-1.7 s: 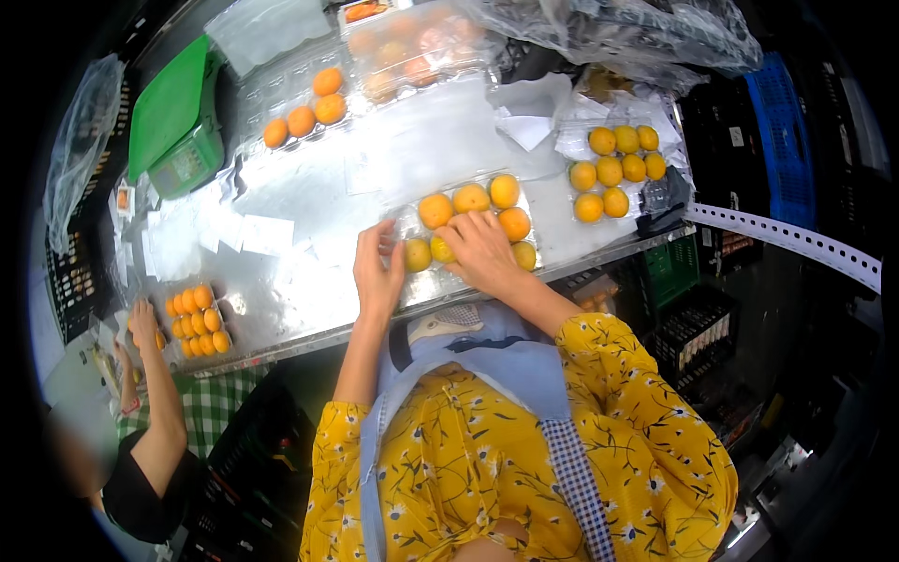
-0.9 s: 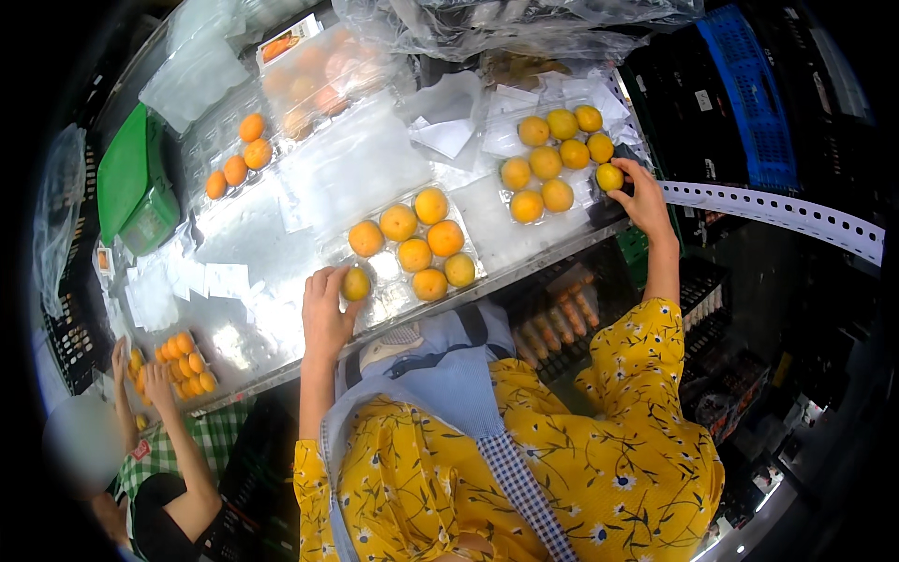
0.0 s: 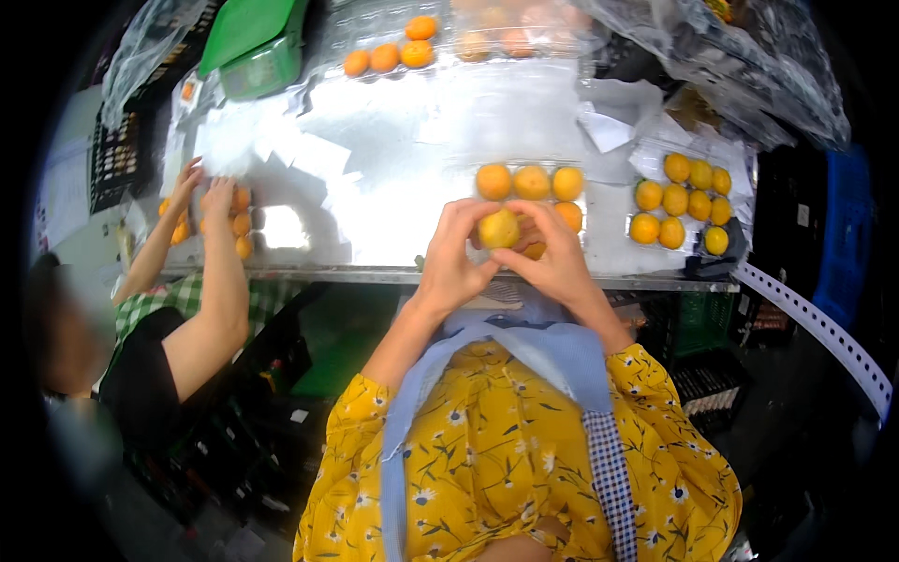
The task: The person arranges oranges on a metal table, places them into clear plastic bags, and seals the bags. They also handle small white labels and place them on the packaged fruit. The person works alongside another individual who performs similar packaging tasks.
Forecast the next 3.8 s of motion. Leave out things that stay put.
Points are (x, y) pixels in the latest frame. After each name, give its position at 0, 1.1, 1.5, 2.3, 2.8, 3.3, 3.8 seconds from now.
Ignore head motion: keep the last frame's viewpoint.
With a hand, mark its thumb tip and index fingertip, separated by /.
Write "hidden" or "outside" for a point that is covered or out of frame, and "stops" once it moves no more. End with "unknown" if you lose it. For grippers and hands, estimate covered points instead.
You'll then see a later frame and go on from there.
yellow-green orange: (499, 229) (647, 164) stops
yellow-green orange: (560, 258) (560, 258) (564, 260) (689, 242) stops
left hand: (495, 252)/(497, 207) (456, 241)/(456, 217) (475, 238)/(476, 215) (525, 264)/(536, 241) (597, 195)/(611, 175) (651, 146)/(658, 124) (612, 208)/(637, 206)
right hand: (495, 256)/(505, 208) (596, 207)/(624, 178) (559, 279)/(575, 247) (679, 240)/(700, 246) (681, 244)/(692, 250) (691, 264)/(687, 259) (705, 258)/(698, 258)

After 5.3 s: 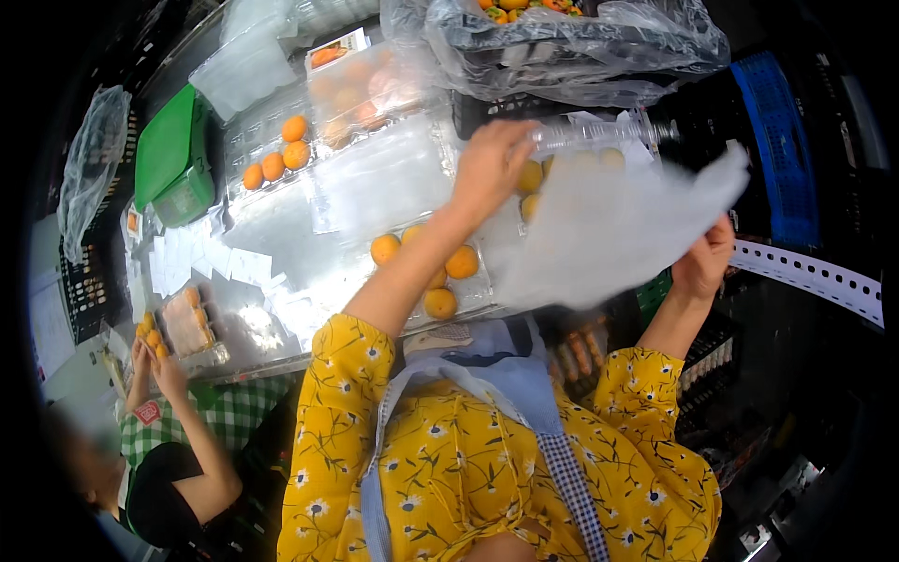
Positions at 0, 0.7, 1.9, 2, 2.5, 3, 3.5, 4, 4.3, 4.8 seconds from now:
bright orange mandarin: (461, 261) (461, 261) (461, 261) (461, 261) (461, 261) (461, 261) (468, 259) (474, 257) (425, 299) (405, 312)
clear clamshell of yellowish oranges: (569, 176) (584, 198) (577, 199) (576, 199) (567, 198) (562, 201) (576, 172) stops
white foam sheet: (618, 232) (580, 197) (578, 197) (578, 197) (569, 196) (564, 199) (577, 172) stops
left hand: (534, 142)/(533, 128) (534, 170)/(539, 148) (517, 244)/(539, 226) (512, 243)/(541, 226) (548, 255)/(547, 264) (527, 240)/(528, 242) (490, 253)/(491, 243) (355, 293)/(335, 275) (419, 333)/(395, 271) (390, 340)/(385, 296)
right hand: (680, 226)/(684, 202) (640, 188)/(643, 177) (618, 240)/(608, 239) (618, 238)/(609, 238) (605, 242)/(600, 242) (591, 251)/(588, 254) (585, 236)/(583, 236) (476, 269)/(483, 242) (433, 289)/(433, 281) (328, 315)/(322, 278)

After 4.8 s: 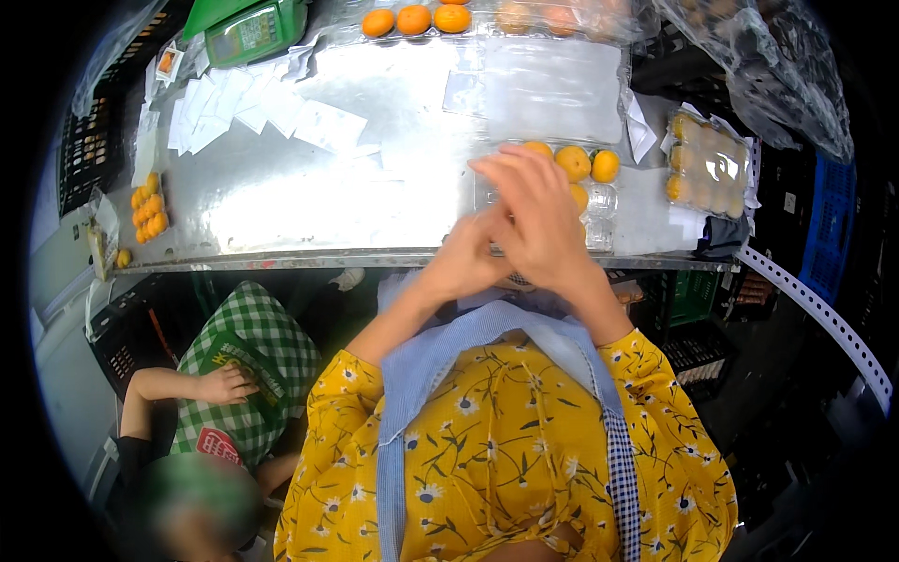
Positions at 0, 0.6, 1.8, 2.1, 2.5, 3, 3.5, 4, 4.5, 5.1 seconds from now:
bright orange mandarin: (548, 233) (514, 240) (593, 200) (610, 195) stops
full clear clamshell of oranges: hidden hidden hidden hidden hidden hidden hidden (614, 304) (606, 304) (625, 340)
left hand: (528, 259)/(531, 208) (486, 229)/(541, 227) (470, 191)/(461, 175) (469, 192)/(460, 176) (470, 192)/(463, 177) (469, 192)/(462, 175) (503, 201)/(494, 172) (460, 205)/(456, 195) (474, 215)/(473, 215) (493, 218)/(495, 217)
right hand: (487, 210)/(488, 162) (536, 185)/(525, 152) (601, 199)/(621, 174) (594, 175)/(610, 153) (589, 181)/(607, 156) (559, 252)/(558, 223) (612, 291)/(626, 281) (601, 308)/(602, 312) (602, 296)/(605, 301) (622, 356)/(623, 355)

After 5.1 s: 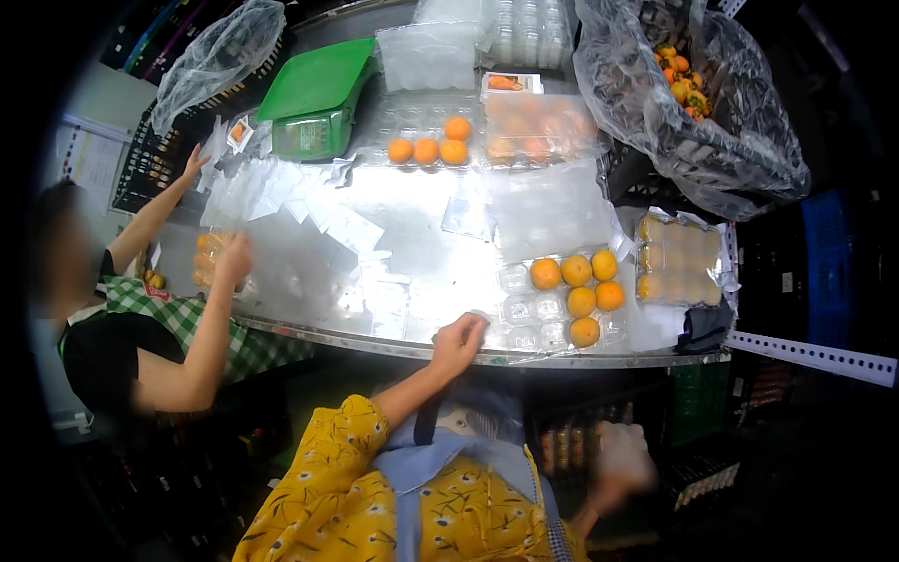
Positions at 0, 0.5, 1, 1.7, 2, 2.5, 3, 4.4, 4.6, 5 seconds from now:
full clear clamshell of oranges: (622, 455) (548, 341) (401, 274) (408, 278) (397, 266) (404, 289) (415, 281) (399, 275) (377, 275) (404, 279)
white foam sheet: (622, 452) (545, 339) (387, 272) (397, 276) (386, 263) (387, 284) (395, 278) (378, 264) stops
left hand: (480, 325)/(482, 325) (463, 313)/(480, 290) (362, 289)/(373, 274) (380, 308)/(364, 286) (359, 244)/(348, 233) (377, 257)/(372, 237) (364, 328)/(353, 311) (366, 320)/(352, 311) (356, 290)/(338, 256) (361, 285)/(359, 275)
right hand: (619, 471)/(621, 471) (575, 413)/(587, 392) (423, 318)/(430, 271) (428, 248)/(444, 218) (435, 283)/(461, 280) (396, 332)/(395, 298) (371, 325)/(347, 305) (343, 299)/(332, 280) (351, 297)/(339, 276) (472, 332)/(478, 318)

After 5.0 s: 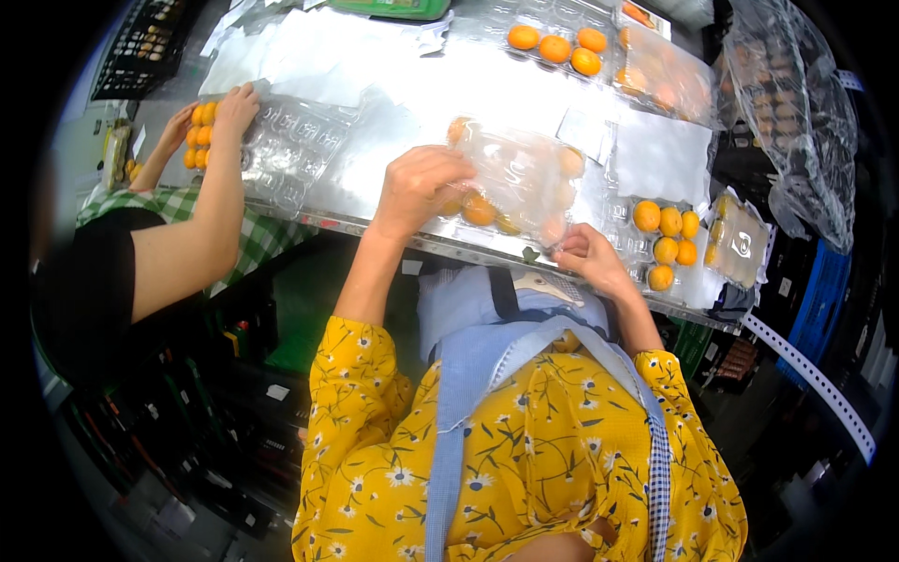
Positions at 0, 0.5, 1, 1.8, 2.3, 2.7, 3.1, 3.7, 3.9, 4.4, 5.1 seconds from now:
partly filled clear orange clamshell: (656, 247) (656, 247) (656, 247) (656, 247) (656, 247) (656, 247) (656, 247) (648, 247) (646, 246) (646, 246) (612, 233)
full clear clamshell of oranges: (508, 183) (498, 183) (491, 183) (507, 181) (505, 181) (502, 180) (503, 182) (495, 182) (497, 184) (496, 182) (451, 178)
white foam sheet: (663, 159) (663, 159) (663, 159) (663, 159) (663, 159) (663, 159) (663, 159) (663, 159) (665, 162) (651, 158) (614, 137)
white foam sheet: (511, 173) (526, 173) (526, 137) (421, 95) (434, 98) (434, 98) (434, 98) (434, 98) (487, 152) (422, 94) (363, 79)
left hand: (465, 182)/(469, 170) (460, 181)/(463, 170) (418, 117)/(416, 108) (379, 99)/(364, 106) (410, 167)/(400, 160) (410, 168)/(399, 165) (416, 176)/(403, 175) (415, 162)/(416, 164) (421, 172)/(420, 165) (408, 157)/(412, 152) (355, 148)/(362, 146)
right hand: (560, 251)/(565, 237) (545, 249)/(552, 246) (559, 232)/(564, 229) (580, 195)/(590, 179) (579, 187)/(590, 168) (576, 190)/(589, 168) (583, 199)/(594, 170) (696, 192)/(702, 193) (693, 191)/(692, 194) (712, 202)/(722, 198) (667, 183)/(660, 188)

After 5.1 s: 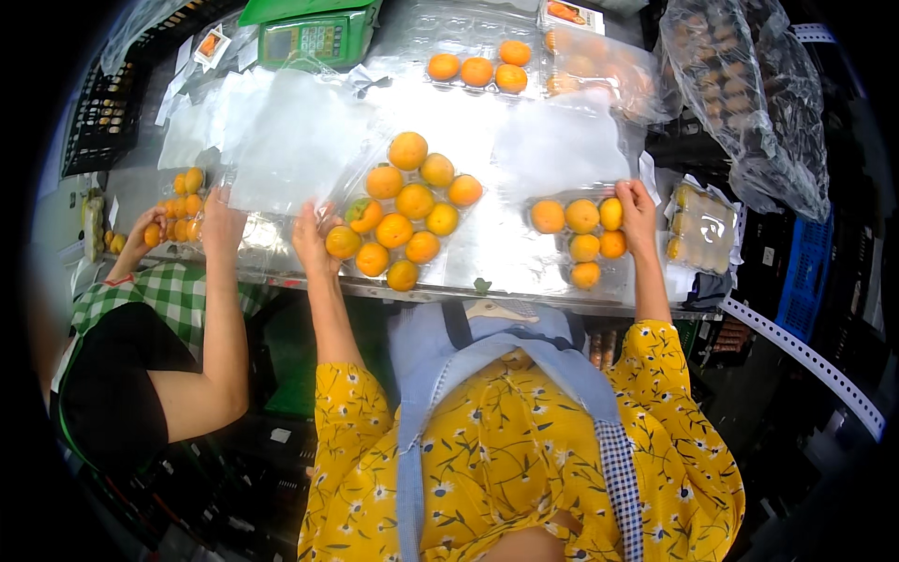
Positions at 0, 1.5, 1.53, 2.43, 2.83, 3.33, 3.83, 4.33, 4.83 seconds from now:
partly filled clear orange clamshell: (569, 244) hidden hidden (529, 230) (516, 222) (432, 229) stops
full clear clamshell of oranges: (405, 214) (599, 242) (612, 248) (621, 249) (620, 248) (588, 242) stops
white foam sheet: (559, 146) hidden hidden (442, 145) (420, 144) (323, 165) (296, 179) (403, 107) (434, 126)
white foam sheet: (298, 140) (573, 96) (594, 103) (597, 185) (597, 185) (597, 185) (601, 137) stops
left hand: (305, 206)/(313, 200) (526, 149)/(522, 155) (548, 159)/(544, 165) (493, 207)/(468, 185) (445, 189)/(434, 197) (356, 198)/(353, 207) (301, 193)/(307, 192) (443, 141)/(433, 135) (385, 164)/(354, 155)
right hand: (618, 185)/(613, 191) (651, 222)/(638, 223) (661, 230)/(649, 231) (672, 231)/(671, 228) (672, 228)/(672, 227) (645, 242)/(646, 239) (609, 174)/(617, 150) (561, 165)/(564, 148) (490, 131)/(511, 124)

